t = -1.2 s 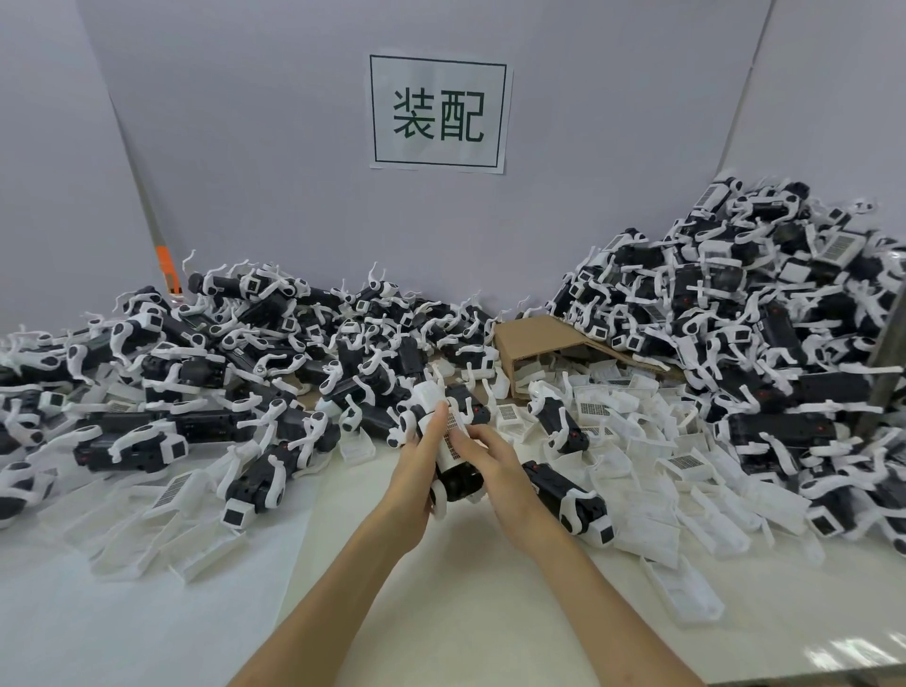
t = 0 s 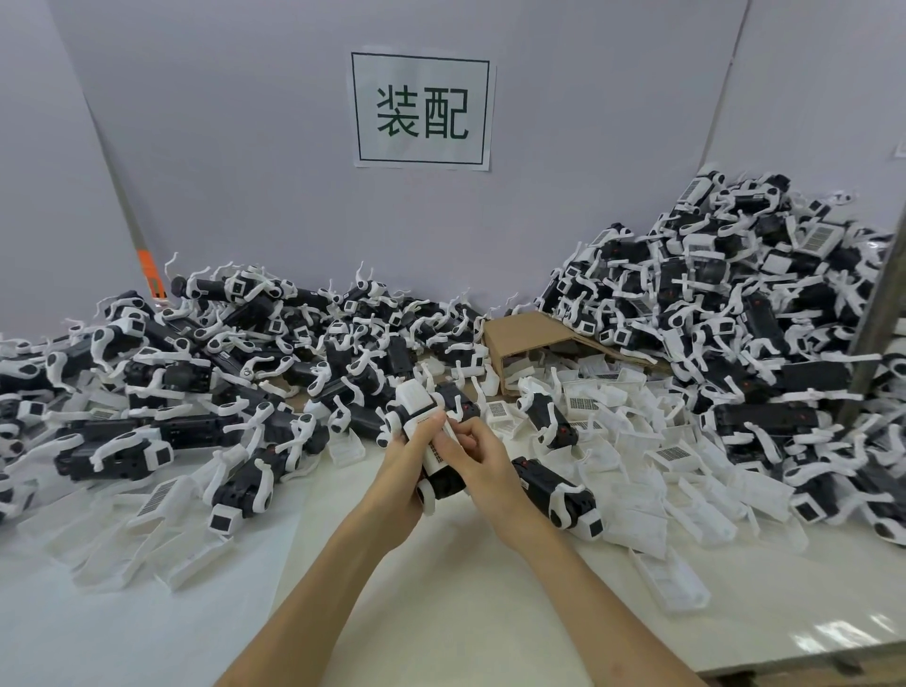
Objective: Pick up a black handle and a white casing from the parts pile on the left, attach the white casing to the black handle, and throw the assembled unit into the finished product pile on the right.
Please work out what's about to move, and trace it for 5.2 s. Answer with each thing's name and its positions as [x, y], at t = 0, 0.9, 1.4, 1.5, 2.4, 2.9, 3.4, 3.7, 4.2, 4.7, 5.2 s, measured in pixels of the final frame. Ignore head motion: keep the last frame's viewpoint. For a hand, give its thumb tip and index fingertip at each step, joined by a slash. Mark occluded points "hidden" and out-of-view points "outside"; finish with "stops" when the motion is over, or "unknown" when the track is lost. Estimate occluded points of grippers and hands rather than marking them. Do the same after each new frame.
black handle with white casing fitted: [428, 442] [419, 444] [417, 452] [417, 452] [429, 446] [441, 437] [460, 469] [467, 455] [473, 451] [772, 134] hidden
black handle with white levers: [360, 418] [360, 418] [360, 418] [360, 418] [360, 418] [360, 418] [360, 418] [360, 418] [360, 418] [380, 428] [414, 403]
left hand: [449, 410]/[455, 423] [462, 437]/[449, 430] [449, 441]/[443, 434] [451, 442]/[446, 434] [443, 407]/[460, 430] [467, 421]/[471, 423] [467, 416]/[496, 442] [408, 403]/[450, 456] [406, 430]/[390, 407] [393, 440]/[402, 444] [391, 402]/[418, 407]
right hand: [432, 429]/[437, 440] [433, 445]/[425, 430] [435, 451]/[422, 437] [431, 452]/[423, 431] [429, 442]/[428, 431] [453, 424]/[443, 439] [461, 424]/[443, 407] [479, 420]/[464, 423] [478, 401]/[452, 395] [585, 201]/[576, 193] [446, 404]/[441, 390]

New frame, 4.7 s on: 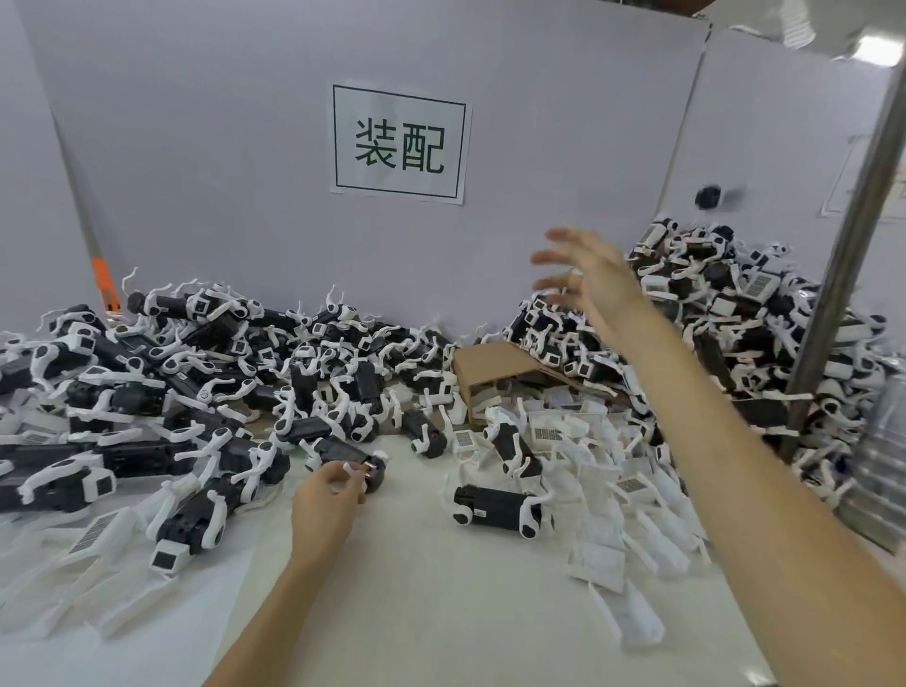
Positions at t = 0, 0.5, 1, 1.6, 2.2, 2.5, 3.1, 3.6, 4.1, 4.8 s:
black handle with white levers: [344, 459] [380, 435] [383, 448] [314, 429] [319, 455] [357, 442] [380, 443] [381, 442] [384, 447] [396, 465]
white casing with barcode label: [306, 479] [306, 479] [306, 479] [373, 508] [414, 443] [388, 440] [392, 438] [389, 441] [388, 440] [395, 464]
left hand: [357, 470]/[366, 475] [356, 432]/[384, 437] [355, 433]/[371, 458] [323, 424]/[342, 428] [335, 462]/[344, 456] [353, 440]/[381, 444] [363, 433]/[393, 430] [388, 434]/[404, 439] [409, 439]/[409, 449] [424, 485]/[422, 475]
right hand: [551, 244]/[543, 236] [412, 435]/[408, 420] [380, 460]/[400, 426] [351, 522]/[362, 464] [415, 465]/[420, 439] [397, 446]/[401, 429] [404, 435]/[408, 431] [405, 436]/[399, 442] [401, 438]/[398, 439] [395, 440]/[380, 449]

